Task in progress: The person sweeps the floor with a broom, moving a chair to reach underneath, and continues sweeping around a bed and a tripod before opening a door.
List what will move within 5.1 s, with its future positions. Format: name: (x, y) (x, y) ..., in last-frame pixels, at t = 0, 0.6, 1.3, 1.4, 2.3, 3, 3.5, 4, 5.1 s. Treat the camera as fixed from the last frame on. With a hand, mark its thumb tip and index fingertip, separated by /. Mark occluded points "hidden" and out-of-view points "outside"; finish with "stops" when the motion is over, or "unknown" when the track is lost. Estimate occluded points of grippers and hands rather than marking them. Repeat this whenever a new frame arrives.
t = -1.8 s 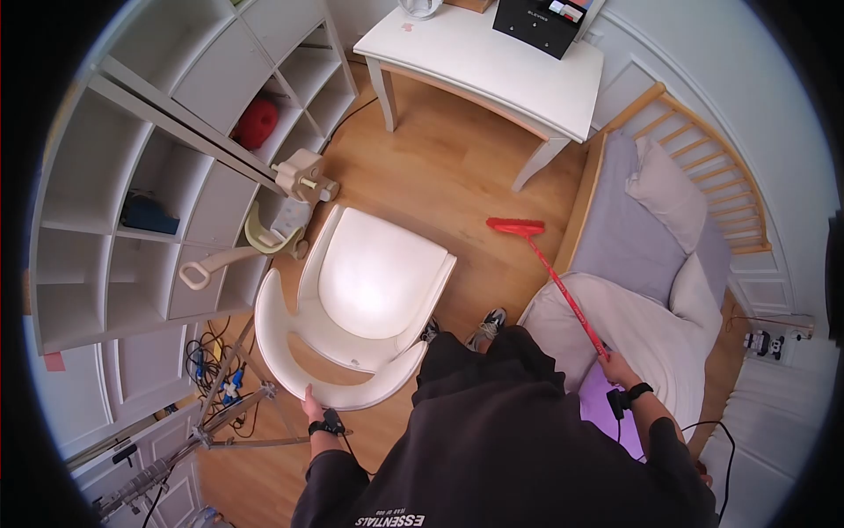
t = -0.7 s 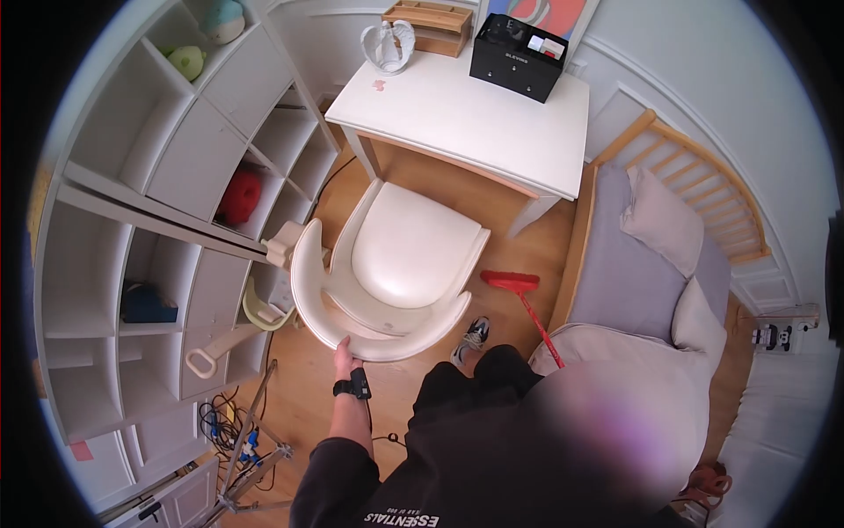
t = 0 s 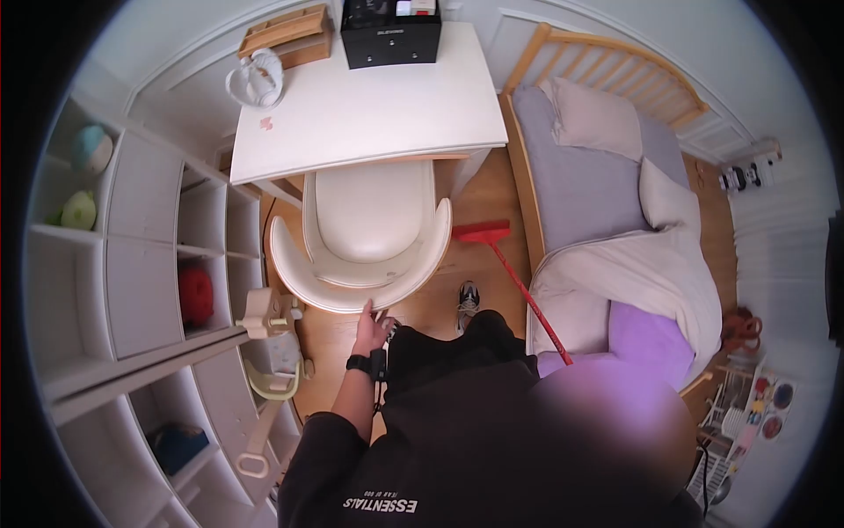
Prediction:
red broom: (518, 284) (501, 323) (530, 176) (523, 189) (519, 330) (535, 325) (525, 308) (516, 299) (548, 332)
left hand: (366, 302)/(374, 302) (321, 335)/(323, 338) (334, 364)/(339, 362) (331, 369)/(336, 367) (345, 428)/(349, 423) (392, 448)/(395, 440) (346, 302)/(359, 306) (357, 278)/(367, 280) (414, 462)/(417, 458)
right hand: (578, 383)/(584, 395) (484, 444)/(483, 451) (527, 229)/(525, 240) (522, 253)/(520, 266) (546, 429)/(553, 434) (568, 417)/(572, 419) (561, 407)/(565, 412) (549, 404)/(554, 411) (587, 401)/(593, 404)

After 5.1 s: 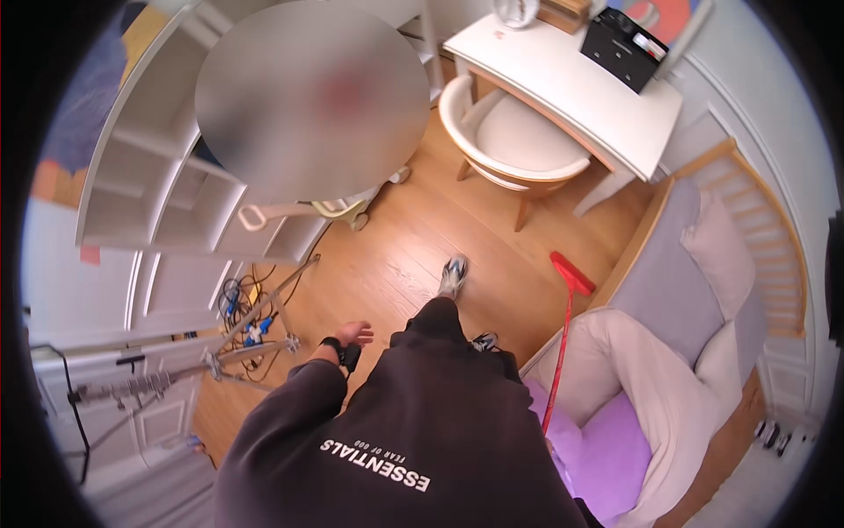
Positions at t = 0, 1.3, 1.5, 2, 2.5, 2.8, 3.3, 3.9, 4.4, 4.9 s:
red broom: (563, 343) (391, 309) (446, 348) (488, 364) (356, 320) (300, 314) (343, 352) (469, 444) (425, 429) (304, 382)
left hand: (366, 322)/(370, 326) (270, 372)/(278, 372) (284, 370)/(292, 371) (277, 383)/(284, 383) (282, 378)/(290, 377) (273, 374)/(280, 373) (281, 423)/(288, 421) (304, 420)/(311, 418) (283, 404)/(289, 402) (265, 394)/(272, 393)
right hand: (535, 433)/(535, 444) (456, 358)/(475, 365) (508, 405)/(530, 411) (524, 354)/(530, 354) (410, 360)/(431, 365) (350, 341)/(367, 346) (393, 385)/(398, 382) (517, 479)/(524, 475) (456, 436)/(464, 434) (347, 413)/(358, 413)

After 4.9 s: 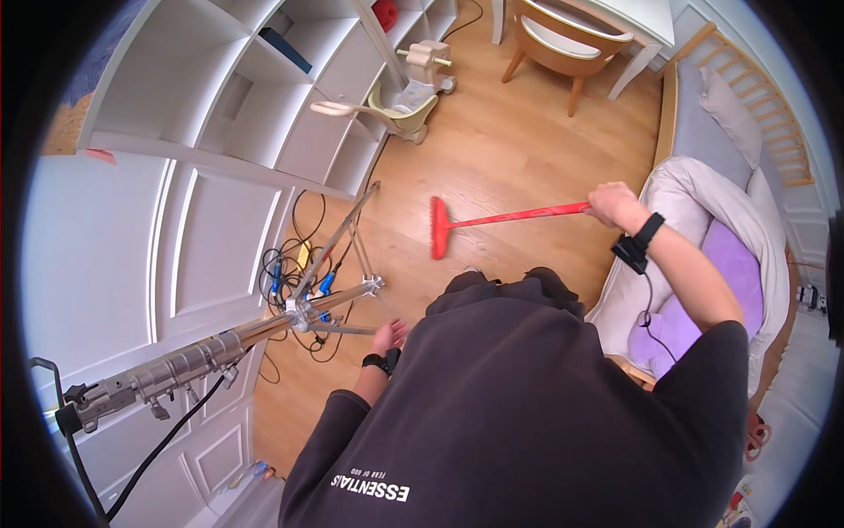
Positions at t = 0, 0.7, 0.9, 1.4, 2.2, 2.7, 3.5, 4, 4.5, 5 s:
red broom: (508, 216) (432, 235) (467, 238) (624, 257) (671, 263) (606, 246) (573, 278) (593, 312) (568, 297) (453, 298)
left hand: (392, 319)/(399, 317) (383, 361)/(390, 359) (393, 358)/(397, 356) (454, 339)/(458, 336) (444, 321)/(448, 321) (424, 256)/(425, 258) (431, 300)/(433, 302) (487, 353)/(488, 353) (454, 388)/(457, 387) (423, 388)/(426, 387)
right hand: (593, 216)/(604, 211) (488, 246)/(487, 244) (530, 250)/(532, 250) (695, 273)/(698, 268) (705, 271)/(706, 265) (678, 286)/(688, 286) (643, 322)/(641, 314) (661, 345)/(653, 339) (650, 348)/(657, 346) (532, 312)/(541, 307)

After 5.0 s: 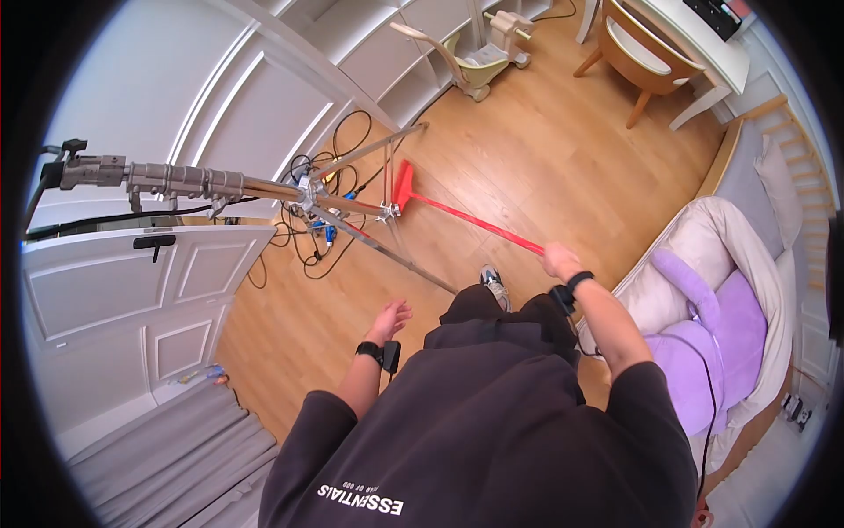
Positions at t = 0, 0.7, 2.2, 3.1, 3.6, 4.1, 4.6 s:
red broom: (464, 216) (563, 281) (413, 317) (562, 354) (581, 355) (489, 357) (480, 415)
left hand: (401, 301)/(405, 303) (427, 357)/(431, 355) (341, 367)/(348, 366) (364, 393)/(371, 389) (356, 399)/(363, 397) (364, 369)/(367, 372) (383, 367)/(385, 364)
right hand: (538, 257)/(549, 258) (635, 306)/(651, 308) (483, 338)/(516, 339) (623, 357)/(641, 352) (637, 345)/(645, 341) (549, 425)/(578, 432) (511, 476)/(528, 482)

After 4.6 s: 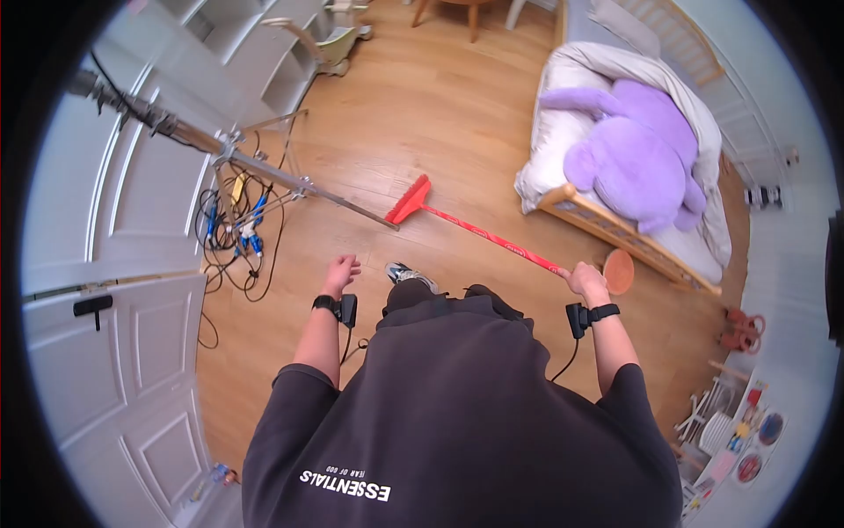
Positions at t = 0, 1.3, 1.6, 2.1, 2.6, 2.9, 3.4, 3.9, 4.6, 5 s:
red broom: (477, 231) (470, 353) (436, 374) (426, 391) (345, 396) (284, 395) (221, 364) (183, 328) (170, 324) (171, 330)
white door with black handle: (105, 350) (105, 350) (105, 350) (105, 350) (105, 350) (105, 350) (105, 350) (76, 366) stops
left hand: (353, 257)/(355, 260) (328, 420)/(331, 423) (323, 411)/(327, 412) (331, 436)/(335, 433) (306, 458)/(310, 457) (265, 450)/(269, 449) (219, 405)/(223, 404) (89, 342)/(80, 342) (66, 313)/(56, 315) (66, 315)/(56, 315)
right hand: (558, 270)/(581, 277) (535, 438)/(546, 442) (519, 453)/(529, 454) (507, 448)/(517, 447) (433, 425)/(447, 421) (357, 417)/(368, 411) (269, 366)/(277, 360) (219, 319)/(225, 310) (192, 341)/(195, 337) (193, 351)/(198, 348)

